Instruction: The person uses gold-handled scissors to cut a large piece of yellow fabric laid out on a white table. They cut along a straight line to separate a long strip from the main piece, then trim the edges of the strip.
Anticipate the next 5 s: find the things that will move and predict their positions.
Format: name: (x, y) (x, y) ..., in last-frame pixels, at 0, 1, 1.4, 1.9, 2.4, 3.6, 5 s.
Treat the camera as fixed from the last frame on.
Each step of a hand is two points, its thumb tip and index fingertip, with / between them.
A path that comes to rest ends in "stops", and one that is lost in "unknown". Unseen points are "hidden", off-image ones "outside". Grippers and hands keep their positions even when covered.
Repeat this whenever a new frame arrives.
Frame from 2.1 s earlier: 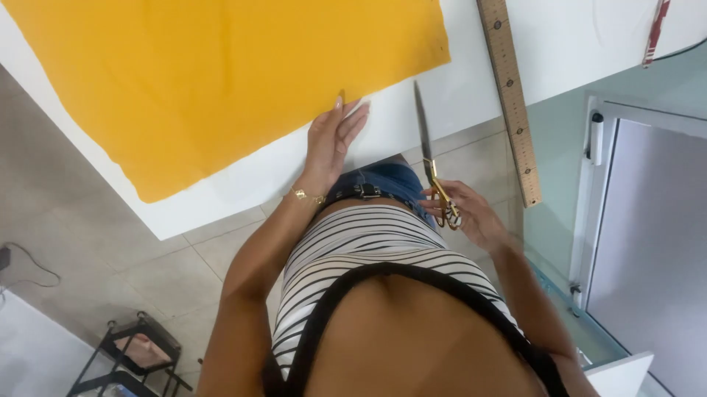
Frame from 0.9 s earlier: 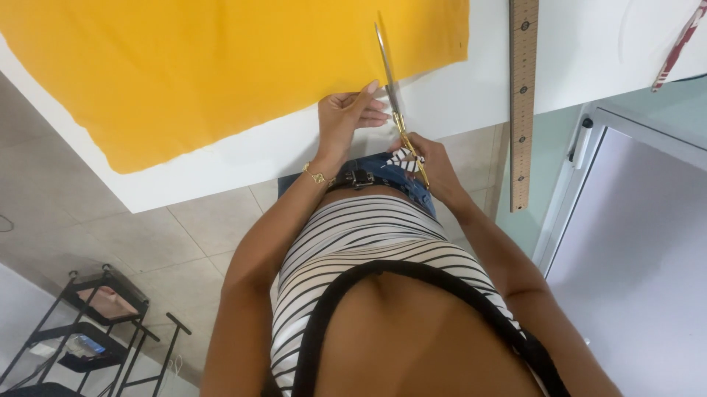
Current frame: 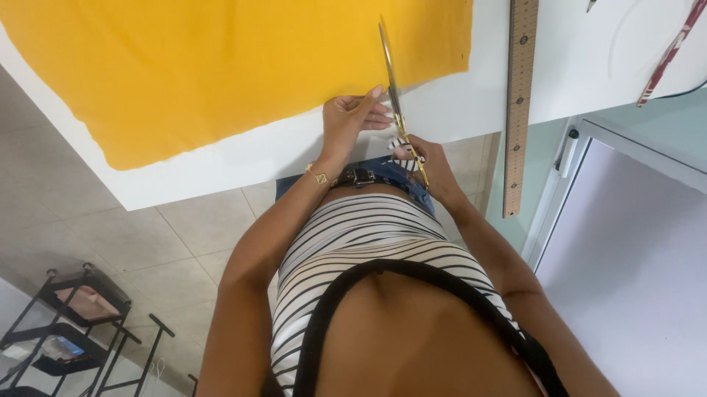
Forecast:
gold-handled scissors: (399, 121) (399, 108) (398, 100) (396, 90) (397, 84) (392, 57) (373, 29)
large yellow fabric piece: (232, 64) (236, 68) (238, 68) (236, 70) (239, 71) (246, 60) (238, 9)
left hand: (382, 89)/(383, 103) (383, 90)/(384, 102) (383, 93)/(385, 107) (384, 95)/(386, 108) (384, 99)/(385, 110) (386, 110)/(389, 116) (383, 124)/(385, 132)
right hand: (390, 155)/(393, 150) (397, 157)/(395, 140) (395, 143)/(397, 138) (396, 134)/(399, 133) (392, 121)/(399, 124) (398, 115)/(394, 103) (378, 70)/(380, 93)

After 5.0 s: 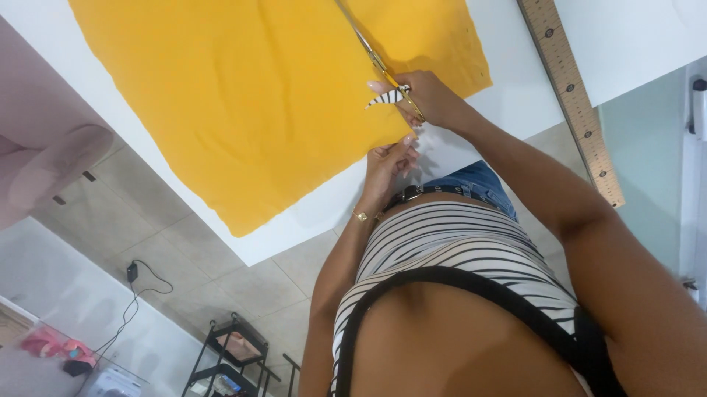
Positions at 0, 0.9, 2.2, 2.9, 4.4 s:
gold-handled scissors: (377, 61) (364, 42) (345, 12) (510, 40) (463, 129)
large yellow fabric piece: (265, 88) (271, 85) (272, 90) (282, 85) (282, 80)
left hand: (410, 139)/(416, 146) (414, 140)/(422, 145) (419, 139)/(428, 144) (332, 150)/(335, 137) (340, 118)/(322, 101)
right hand: (392, 93)/(400, 112) (386, 85)/(391, 101) (335, 37)/(378, 70) (493, 90)/(502, 78) (482, 172)/(475, 160)

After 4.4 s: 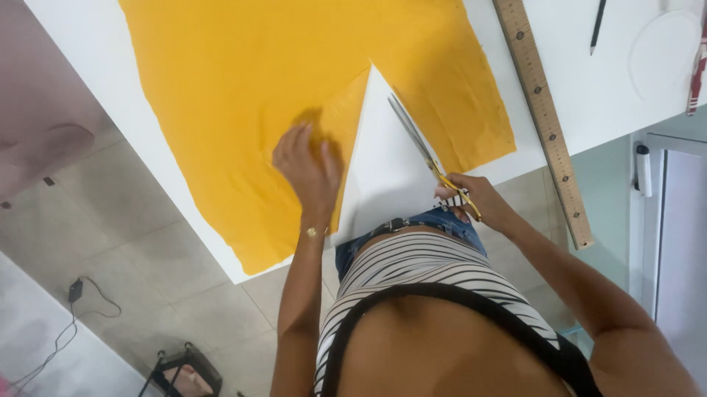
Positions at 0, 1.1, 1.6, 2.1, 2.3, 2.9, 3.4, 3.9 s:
gold-handled scissors: (433, 165) (397, 115) (391, 100) (389, 89) (383, 79) (372, 57) (364, 38) (356, 25)
large yellow fabric piece: (276, 105) (260, 108) (262, 105) (263, 105) (265, 105) (266, 104) stops
left hand: (325, 144)/(311, 127) (370, 105)/(365, 104) (373, 107)/(370, 105) (375, 107)/(373, 106) stops
right hand: (448, 204)/(442, 194) (395, 141)/(405, 147) (401, 137)/(404, 135) (417, 138)/(407, 123) (400, 122)/(396, 120) (389, 100)/(381, 97) (355, 59)/(390, 84) (348, 46)/(383, 70)

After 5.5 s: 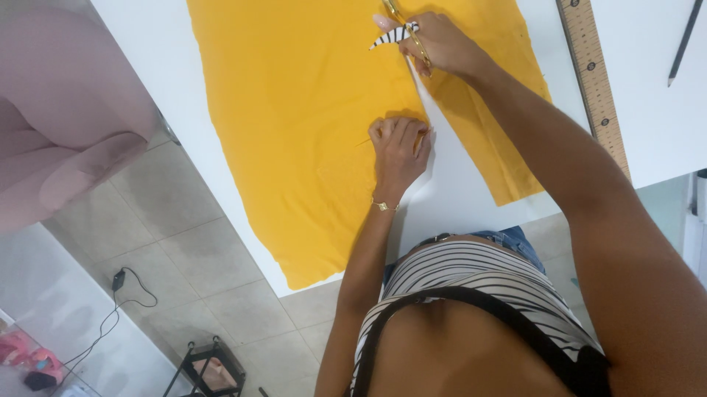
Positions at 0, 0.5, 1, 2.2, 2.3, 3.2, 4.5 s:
gold-handled scissors: (394, 11) (403, 10) outside outside outside outside (548, 77)
large yellow fabric piece: (306, 116) (309, 117) (308, 114) (301, 116) (301, 115) (305, 116) (235, 156)
left hand: (428, 128)/(423, 132) (429, 127)/(426, 131) (422, 130)/(418, 126) (333, 15)/outside (333, 18)/outside (333, 16)/outside (268, 268)/(305, 158)
right hand: (404, 49)/(413, 60) (404, 30)/(407, 44) outside/(406, 33) outside/(383, 21) outside/(378, 11) outside (522, 108)/(524, 123)

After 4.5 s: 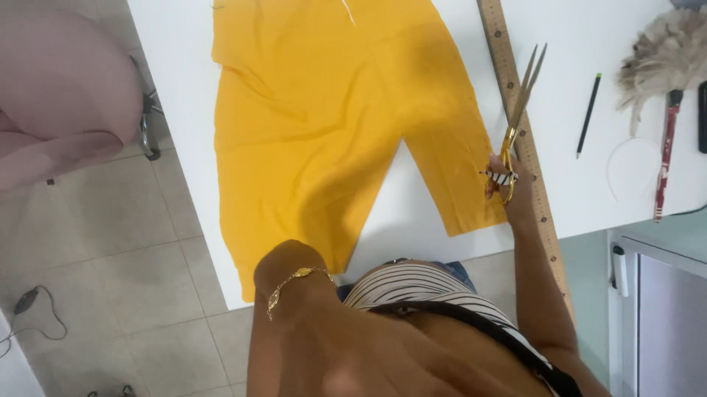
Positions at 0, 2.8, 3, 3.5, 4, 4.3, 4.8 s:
gold-handled scissors: (510, 135) (478, 165) (465, 173) (447, 179) (471, 208) (464, 228) (456, 225)
long yellow fabric strip: (440, 110) (400, 70) (402, 65) (405, 46) (401, 44) (406, 79) (419, 98)
left hand: (324, 177)/(358, 110) (383, 40)/(367, 6) outside outside (391, 146)/(363, 131) (399, 162)/(392, 154) (402, 174)/(407, 166)
right hand: (491, 156)/(492, 169) (467, 181)/(471, 158) (456, 192)/(458, 186) (435, 206)/(449, 174) (465, 242)/(468, 234) (471, 264)/(466, 255) (459, 249)/(456, 255)

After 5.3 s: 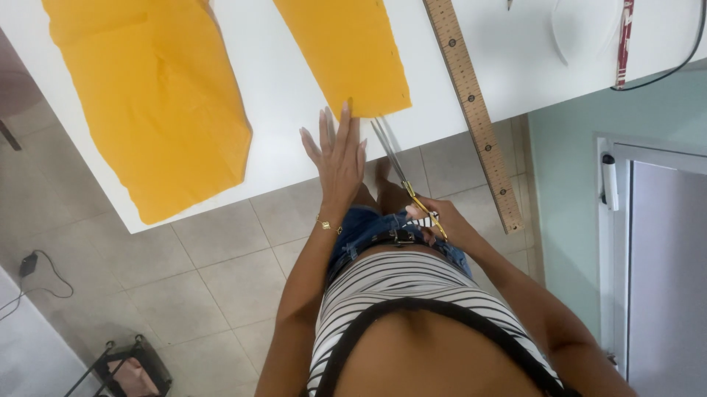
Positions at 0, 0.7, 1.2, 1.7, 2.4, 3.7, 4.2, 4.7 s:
gold-handled scissors: (408, 186) (377, 149) (375, 149) (380, 156) (376, 144) (377, 130) (379, 127) (382, 128)
left hand: (363, 139)/(360, 113) (359, 141)/(354, 119) (360, 141)/(354, 121) (360, 140)/(354, 120) (361, 141)/(356, 120) (367, 144)/(362, 123) (371, 147)/(367, 124) (377, 151)/(378, 129)
right hand: (408, 211)/(411, 217) (367, 176)/(374, 184) (365, 174)/(375, 185) (373, 178)/(384, 191) (367, 168)/(379, 183) (375, 158)/(380, 168) (393, 170)/(391, 165) (398, 173)/(390, 166)

